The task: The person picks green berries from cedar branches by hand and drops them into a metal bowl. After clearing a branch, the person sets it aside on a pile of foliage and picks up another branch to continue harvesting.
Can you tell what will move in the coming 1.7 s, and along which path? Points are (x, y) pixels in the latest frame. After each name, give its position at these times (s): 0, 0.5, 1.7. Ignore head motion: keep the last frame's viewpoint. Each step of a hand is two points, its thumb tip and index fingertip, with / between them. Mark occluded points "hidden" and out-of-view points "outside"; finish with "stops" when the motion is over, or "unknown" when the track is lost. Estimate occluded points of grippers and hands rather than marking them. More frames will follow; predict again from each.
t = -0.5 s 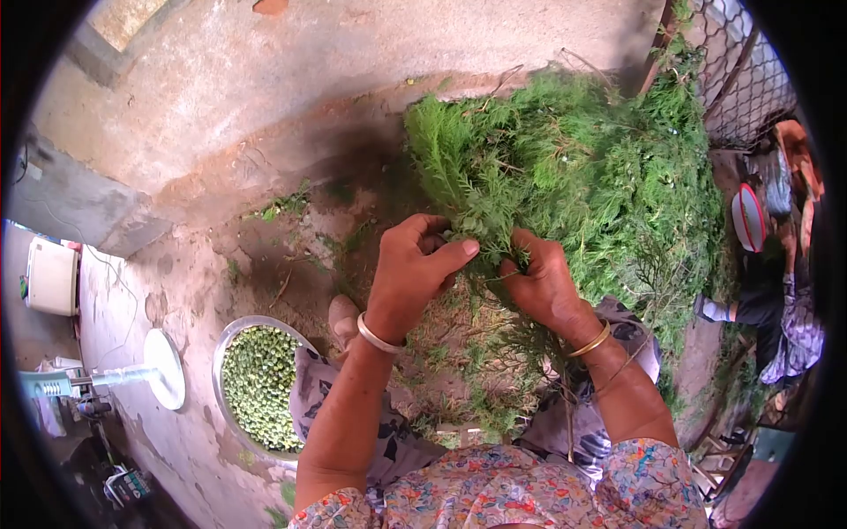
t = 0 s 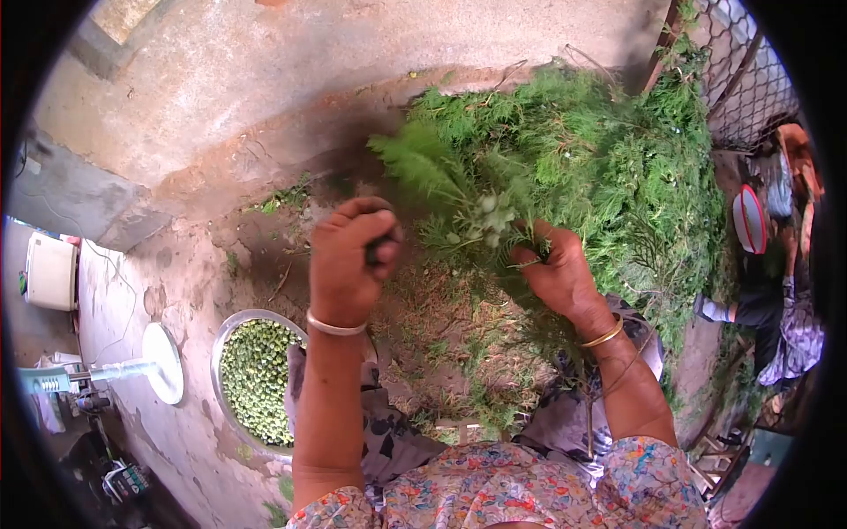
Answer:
left hand: (389, 216)/(392, 212) (452, 233)/(446, 240) (442, 235)/(436, 219)
right hand: (512, 252)/(520, 244) (499, 255)/(508, 246) (497, 261)/(505, 250)

